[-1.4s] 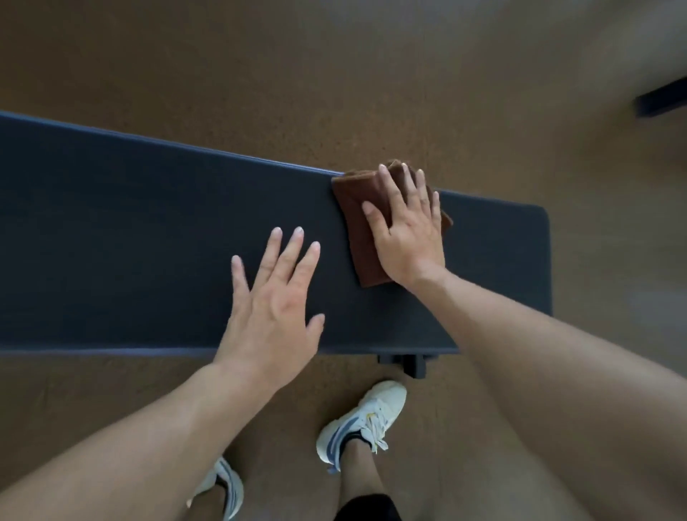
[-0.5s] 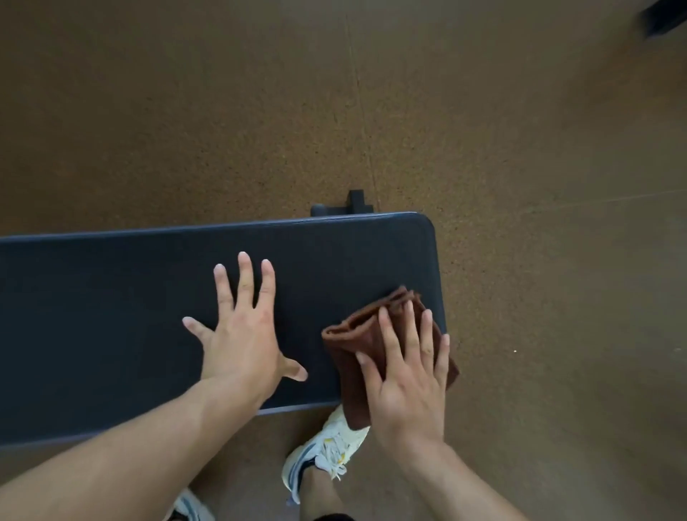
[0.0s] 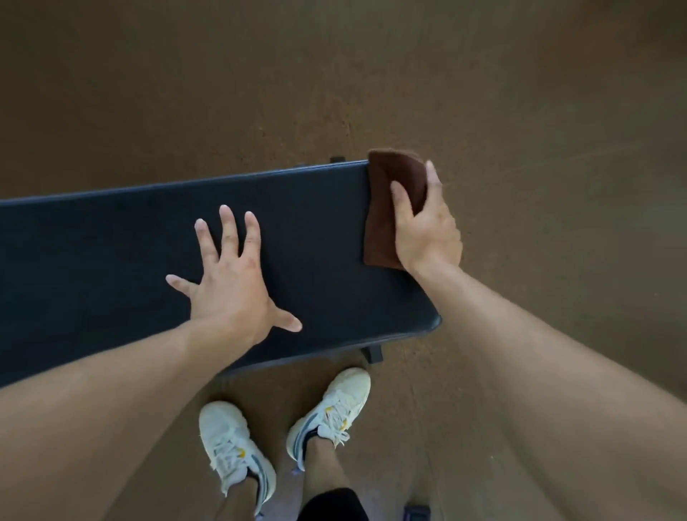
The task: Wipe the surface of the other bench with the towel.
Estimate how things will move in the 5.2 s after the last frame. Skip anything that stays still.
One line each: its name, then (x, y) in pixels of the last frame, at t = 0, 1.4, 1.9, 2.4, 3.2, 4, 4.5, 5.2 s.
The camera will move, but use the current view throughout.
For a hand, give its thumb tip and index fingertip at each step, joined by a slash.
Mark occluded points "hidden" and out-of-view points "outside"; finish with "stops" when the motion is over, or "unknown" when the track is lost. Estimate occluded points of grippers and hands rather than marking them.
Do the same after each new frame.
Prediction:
brown towel: (392, 206) (338, 325) (367, 272) (393, 264) (383, 283) (184, 240) (400, 293) (369, 296)
left hand: (301, 328)/(245, 212) (244, 264)/(270, 263) (299, 308)/(260, 261) (299, 313)/(262, 259) (296, 306)/(265, 254) (147, 282)/(136, 231) (328, 325)/(278, 226) (244, 306)/(245, 244)
right hand: (398, 183)/(425, 163) (447, 344)/(492, 304) (367, 242)/(438, 237) (402, 262)/(424, 230) (367, 300)/(402, 257) (159, 236)/(159, 187) (426, 270)/(440, 253) (347, 289)/(379, 251)

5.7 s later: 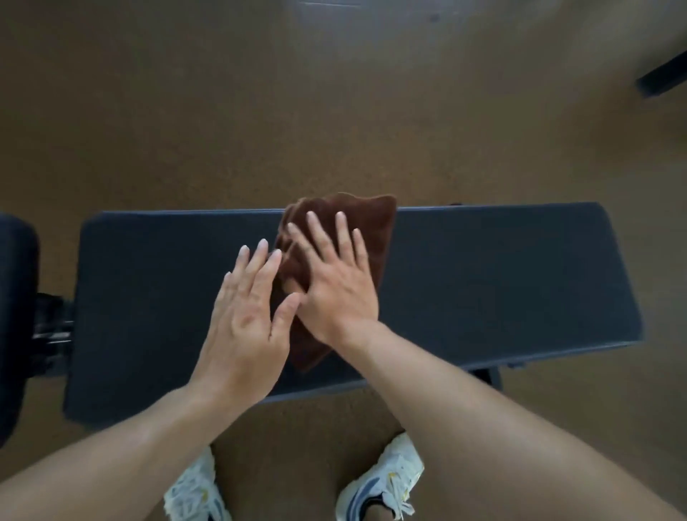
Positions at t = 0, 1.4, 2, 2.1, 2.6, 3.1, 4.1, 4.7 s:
brown towel: (337, 263) (454, 248) (333, 266) (265, 262) (86, 323) (293, 303) (336, 318) outside
left hand: (294, 291)/(280, 245) (238, 392)/(192, 254) (224, 349)/(172, 249) (149, 342)/(82, 263) outside (257, 359)/(241, 290) (247, 417)/(232, 341) outside
right hand: (288, 276)/(293, 225) (439, 235)/(461, 211) (304, 258)/(331, 228) (234, 249)/(261, 216) (34, 378)/(30, 329) (277, 352)/(276, 305) (309, 343)/(323, 298) outside

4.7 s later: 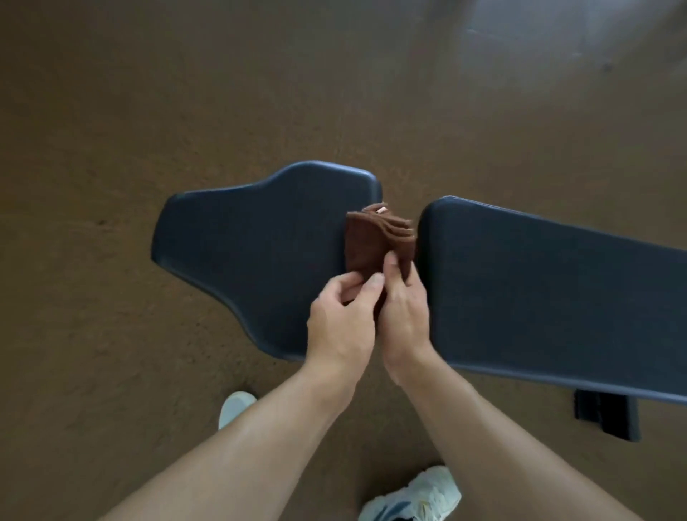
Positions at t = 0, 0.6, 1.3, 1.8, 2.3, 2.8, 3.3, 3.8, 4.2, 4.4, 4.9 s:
brown towel: (379, 245) (230, 214) (328, 186) (338, 199) (326, 298) (321, 172) (166, 237) (272, 325) (328, 318) (329, 343) outside
left hand: (372, 271)/(374, 266) (131, 241)/(121, 234) (275, 244)/(194, 174) (279, 245)/(194, 171) (279, 247)/(196, 172) (223, 255)/(164, 181) (114, 295)/(80, 256) (209, 313)/(205, 256) (243, 321)/(232, 262) (240, 321)/(239, 269) outside/(66, 471)
right hand: (389, 250)/(369, 240) (178, 240)/(190, 194) (319, 188)/(329, 162) (314, 207)/(341, 179) (290, 330)/(326, 284) (295, 165)/(328, 160) (142, 312)/(154, 288) (279, 393)/(248, 366) (306, 332)/(345, 302) (315, 337)/(360, 330) outside

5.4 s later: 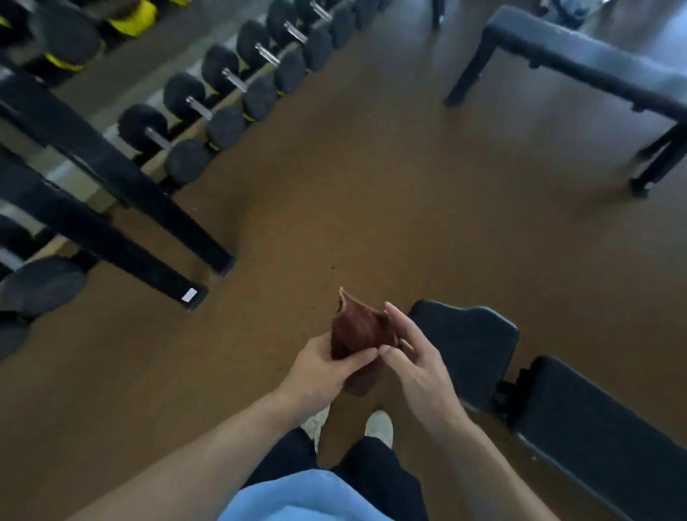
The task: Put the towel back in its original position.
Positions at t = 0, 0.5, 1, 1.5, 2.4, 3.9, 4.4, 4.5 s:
brown towel: (360, 339) (196, 459) outside outside outside hidden outside outside
left hand: (379, 349)/(376, 341) (207, 469)/(185, 454) outside outside unknown
right hand: (382, 346)/(383, 304) (202, 456)/(216, 425) outside outside outside unknown

